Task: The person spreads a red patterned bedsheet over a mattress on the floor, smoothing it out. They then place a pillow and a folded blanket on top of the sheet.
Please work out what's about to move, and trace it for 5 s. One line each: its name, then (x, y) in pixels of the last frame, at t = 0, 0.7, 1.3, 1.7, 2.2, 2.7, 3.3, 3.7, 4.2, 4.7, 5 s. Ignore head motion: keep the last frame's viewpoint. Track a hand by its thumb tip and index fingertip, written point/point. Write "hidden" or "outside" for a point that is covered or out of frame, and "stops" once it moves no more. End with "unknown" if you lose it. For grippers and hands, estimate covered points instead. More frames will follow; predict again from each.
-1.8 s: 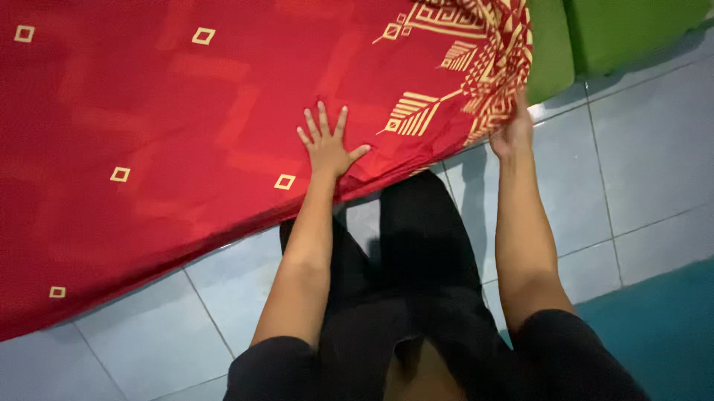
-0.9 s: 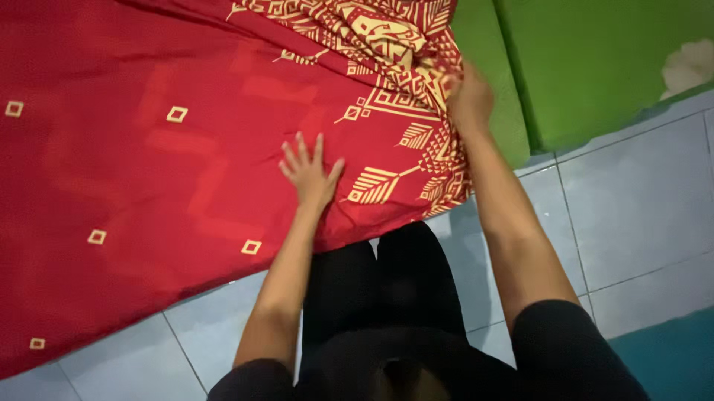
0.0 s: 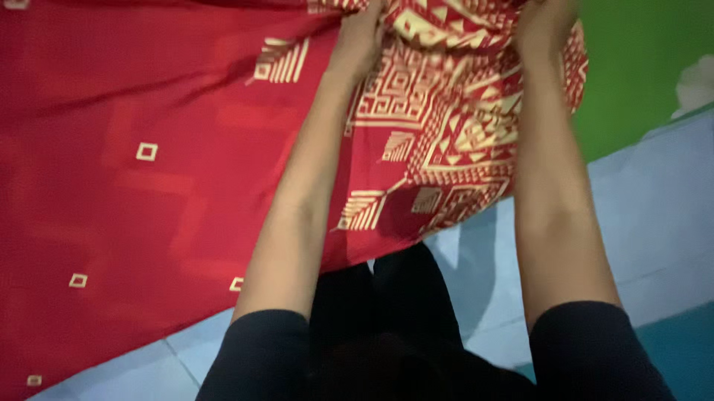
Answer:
red patterned bedsheet: (257, 150) (242, 172) (242, 172) (242, 203) (243, 190) (243, 190) (238, 176) (239, 173) (268, 170) (260, 167) (264, 175)
left hand: (379, 29)/(380, 6) (392, 193)/(389, 166) (332, 185)/(324, 174) (301, 162)/(277, 139) (426, 301)/(430, 278) (333, 167)/(310, 140) (352, 147)/(335, 111) (357, 136)/(333, 104) (399, 148)/(372, 130) (379, 155)/(352, 139) (415, 155)/(393, 128)
right hand: (492, 18)/outside (425, 174)/(417, 166) (357, 164)/(349, 149) (393, 138)/(393, 137) (462, 222)/(471, 202) (401, 167)/(400, 150) (431, 121)/(450, 118) (424, 120)/(444, 113) (478, 103)/(478, 92) (475, 125)/(483, 102) (479, 133)/(483, 112)

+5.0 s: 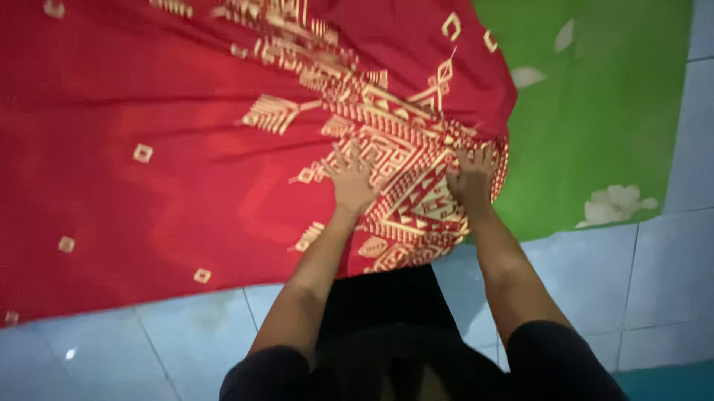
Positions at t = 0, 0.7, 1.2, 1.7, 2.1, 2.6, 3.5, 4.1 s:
red patterned bedsheet: (251, 145) (276, 153) (287, 167) (284, 163) (280, 154) (265, 140) (350, 132) (320, 115)
left hand: (385, 173)/(373, 143) (427, 165)/(410, 133) (485, 193)/(479, 174) (462, 218)/(453, 198) (463, 226)/(464, 204) (333, 133)/(322, 114) (569, 48)/(581, 28) (431, 99)/(428, 70)
right hand: (450, 164)/(459, 146) (459, 162)/(465, 149) (500, 149)/(493, 142) (559, 138)/(569, 140) (489, 108)/(512, 74) (459, 107)/(471, 92) (700, 137)/outside (520, 119)/(543, 86)

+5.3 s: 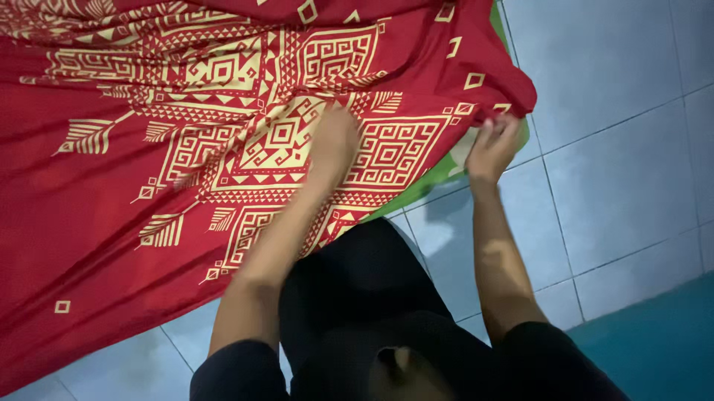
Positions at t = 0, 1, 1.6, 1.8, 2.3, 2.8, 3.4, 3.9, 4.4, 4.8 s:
red patterned bedsheet: (218, 145) (216, 157) (265, 141) (275, 125) (245, 119) (251, 116) (309, 110) (326, 131) (277, 129) (283, 131)
left hand: (348, 131)/(344, 132) (373, 170)/(371, 151) (471, 180)/(494, 144) (483, 182)/(503, 151) (420, 77)/(437, 19) (390, 54)/outside outside (464, 126)/(476, 104) (475, 147)/(483, 125) (425, 72)/(426, 34)
right hand: (482, 126)/(486, 125) (482, 162)/(491, 154) (505, 141)/(488, 130) (495, 143)/(481, 138) (461, 118)/(472, 103) (514, 111)/(515, 116) (574, 148)/(564, 138) (549, 178)/(536, 167) (504, 190)/(509, 188) (515, 133)/(517, 133)

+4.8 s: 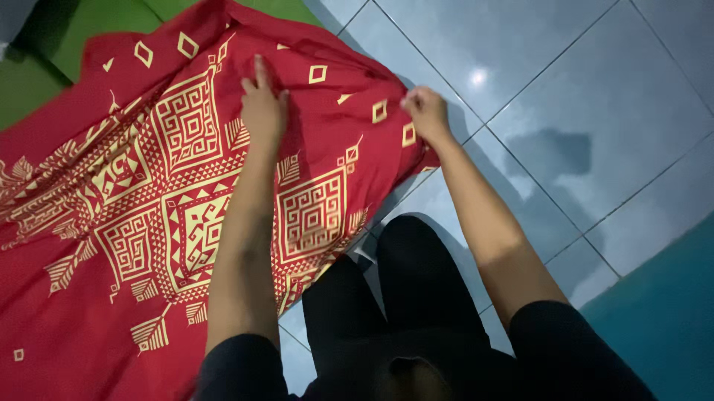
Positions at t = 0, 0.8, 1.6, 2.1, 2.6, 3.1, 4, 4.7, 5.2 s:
red patterned bedsheet: (178, 206) (188, 186) (204, 177) (197, 191) (191, 197) (173, 201) (157, 246) (128, 272) (128, 272)
left hand: (286, 95)/(262, 67) (375, 84)/(381, 60) (363, 21)/outside (363, 213)/(368, 194) (355, 119)/(332, 82) (242, 95)/(221, 75) (139, 194)/(105, 192) (201, 231)/(167, 242) (237, 210)/(204, 200)
right hand: (404, 100)/(408, 98) (446, 158)/(428, 154) (425, 168)/(426, 162) (428, 151)/(426, 154) (420, 101)/(418, 99) (327, 122)/(321, 101) (212, 142)/(187, 118) (254, 159)/(247, 138) (274, 142)/(269, 111)

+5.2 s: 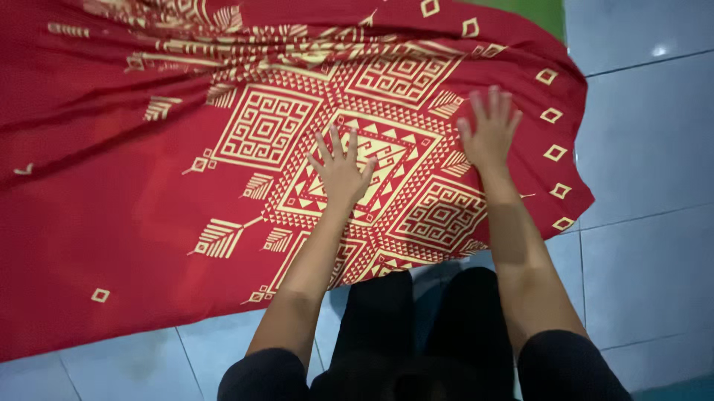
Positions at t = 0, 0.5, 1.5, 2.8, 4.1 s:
red patterned bedsheet: (279, 162) (279, 162) (279, 162) (279, 162) (409, 116)
left hand: (376, 155)/(352, 124) (422, 154)/(384, 120) (520, 171)/(472, 152) (519, 154)/(471, 167) (548, 136)/(494, 151)
right hand: (454, 121)/(471, 92) (469, 123)/(470, 91) (565, 159)/(559, 124) outside outside

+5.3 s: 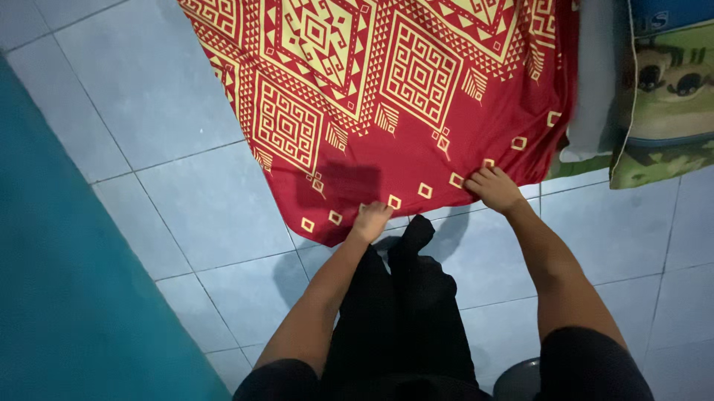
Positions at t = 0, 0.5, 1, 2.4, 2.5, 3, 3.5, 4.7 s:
red patterned bedsheet: (374, 95) (378, 99) (371, 97) outside stops
stack of cartoon-print pillow and folded beige cloth: (664, 78) (664, 78) (664, 78) (664, 78) (664, 78) (664, 78) (664, 78) (676, 39)
left hand: (385, 218)/(388, 212) (383, 208)/(383, 187) (389, 210)/(386, 194) (552, 131)/(519, 112) (568, 109)/(522, 90) outside (684, 3)/(603, 13) (546, 34)/(523, 34)
right hand: (477, 191)/(467, 184) (461, 167)/(461, 157) (486, 169)/(502, 165) outside outside outside outside outside

